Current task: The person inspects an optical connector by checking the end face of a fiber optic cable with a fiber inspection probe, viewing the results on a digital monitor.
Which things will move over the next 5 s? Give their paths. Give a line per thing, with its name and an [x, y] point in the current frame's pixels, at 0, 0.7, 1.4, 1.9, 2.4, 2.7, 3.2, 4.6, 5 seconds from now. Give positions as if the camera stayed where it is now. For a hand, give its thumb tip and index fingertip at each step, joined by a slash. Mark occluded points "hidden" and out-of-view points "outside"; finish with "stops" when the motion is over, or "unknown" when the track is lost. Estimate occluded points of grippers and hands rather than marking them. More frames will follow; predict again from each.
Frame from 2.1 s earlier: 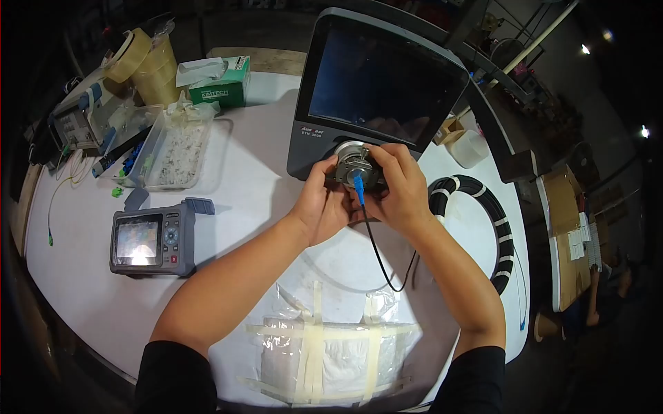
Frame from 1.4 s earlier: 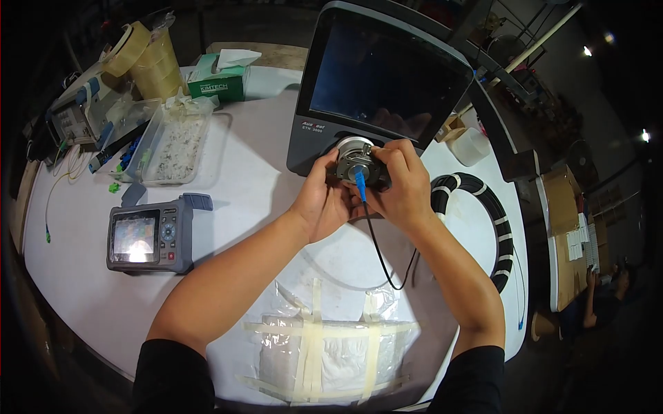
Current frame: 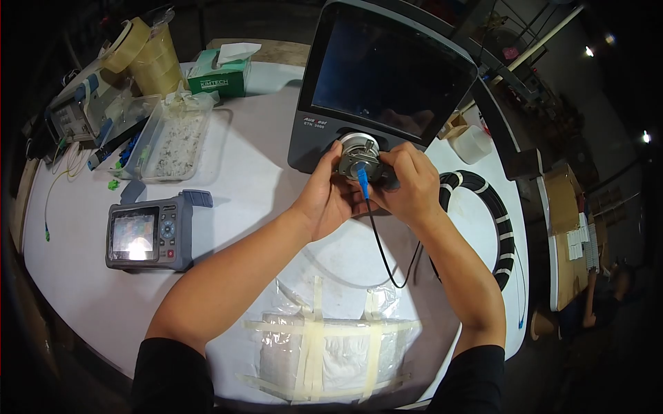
left hand: [335, 142]/[370, 160] [336, 140]/[373, 161] [334, 137]/[373, 160] [338, 142]/[373, 159] [335, 137]/[372, 161] [339, 146]/[375, 155] [336, 138]/[372, 160] [336, 156]/[344, 148] [345, 156]/[348, 144]
right hand: [362, 182]/[386, 161] [363, 184]/[384, 164] [361, 183]/[378, 150] [366, 183]/[379, 153] [363, 184]/[382, 160] [363, 186]/[377, 146] [361, 184]/[375, 146] [367, 174]/[376, 147] [360, 176]/[381, 149]

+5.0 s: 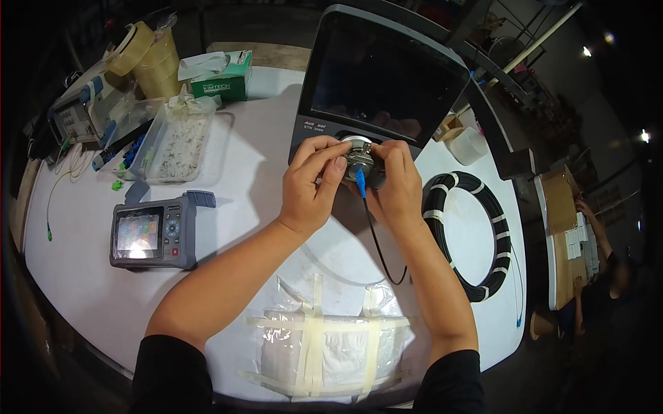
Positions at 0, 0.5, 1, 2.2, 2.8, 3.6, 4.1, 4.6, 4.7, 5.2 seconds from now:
left hand: [343, 158]/[346, 146] [343, 164]/[347, 147] [346, 167]/[348, 139] [327, 162]/[336, 155] [336, 161]/[344, 150] [347, 169]/[351, 147] [344, 165]/[347, 148] [339, 162]/[343, 151] stops

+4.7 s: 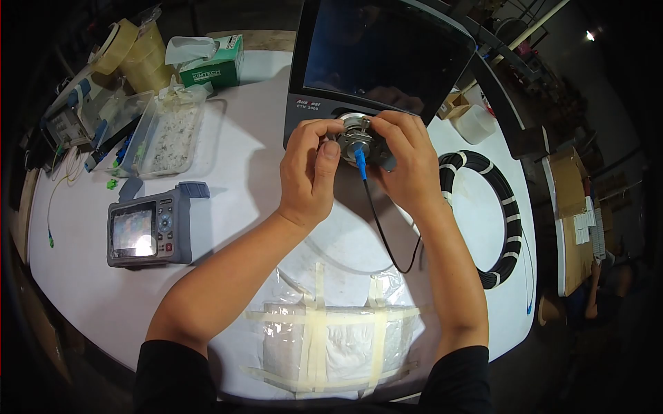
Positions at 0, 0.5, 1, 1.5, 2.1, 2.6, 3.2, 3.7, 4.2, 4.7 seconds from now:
left hand: [334, 140]/[339, 130] [331, 140]/[336, 131] [327, 139]/[332, 136] [326, 139]/[332, 139] [324, 134]/[341, 127] [319, 133]/[338, 132] [326, 137]/[342, 125] [322, 135]/[341, 129] [320, 134]/[339, 131] [315, 133]/[336, 133]

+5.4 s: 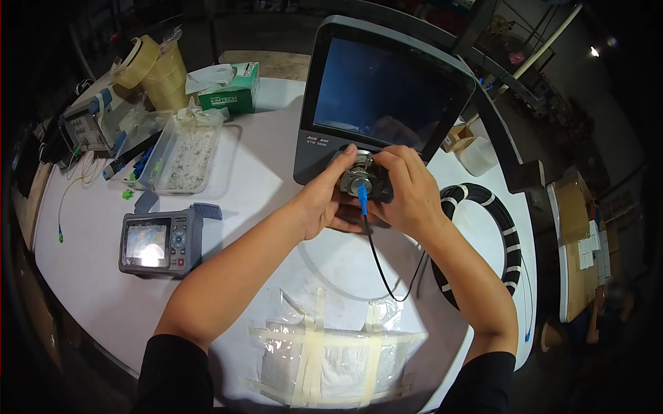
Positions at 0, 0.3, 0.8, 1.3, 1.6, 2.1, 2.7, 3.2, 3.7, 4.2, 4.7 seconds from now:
right hand: [370, 198]/[375, 157] [367, 190]/[373, 145] [361, 196]/[372, 148] [364, 196]/[371, 149] [364, 196]/[375, 142] [367, 195]/[375, 148] [363, 199]/[381, 144] [367, 195]/[379, 164] stops

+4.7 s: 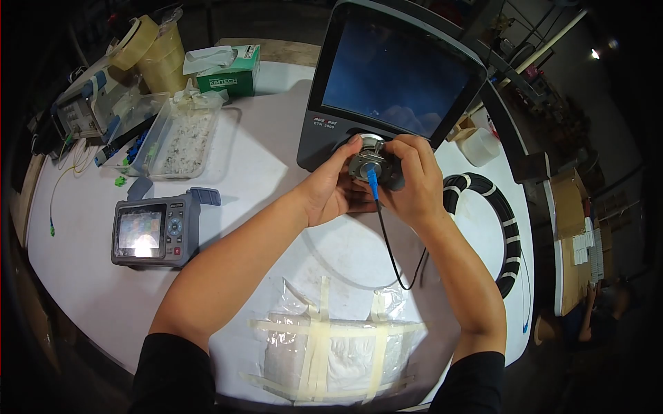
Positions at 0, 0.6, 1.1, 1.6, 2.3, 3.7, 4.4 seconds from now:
left hand: [353, 134]/[379, 163] [349, 138]/[377, 164] [349, 142]/[380, 164] [353, 134]/[380, 163] [348, 135]/[381, 165] [381, 181]/[371, 142] [380, 183]/[372, 146]
right hand: [372, 176]/[391, 146] [376, 175]/[390, 147] [377, 174]/[388, 146] [376, 181]/[388, 147] [379, 182]/[386, 145] [376, 188]/[388, 148] [373, 191]/[386, 145]

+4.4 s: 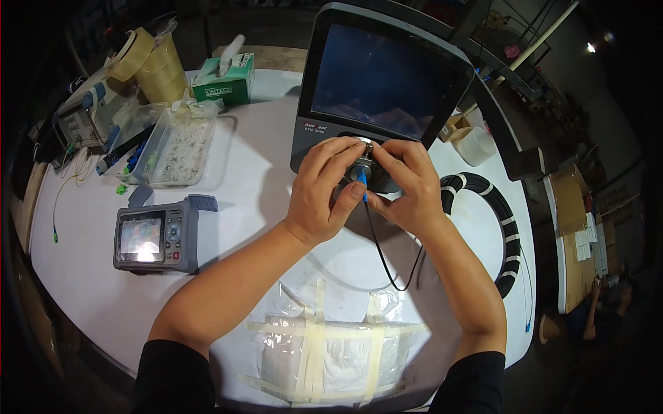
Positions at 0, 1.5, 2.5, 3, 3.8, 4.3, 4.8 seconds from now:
left hand: [369, 185]/[361, 149] [373, 151]/[363, 148] [370, 148]/[366, 146] [374, 149]/[363, 147] [376, 149]/[362, 148] [371, 147]/[368, 146] [372, 145]/[365, 145]
right hand: [365, 194]/[374, 148] [387, 173]/[387, 189] [386, 168]/[388, 190] [388, 179]/[387, 178] [389, 166]/[389, 181] [388, 165]/[386, 192] [389, 166]/[387, 186]

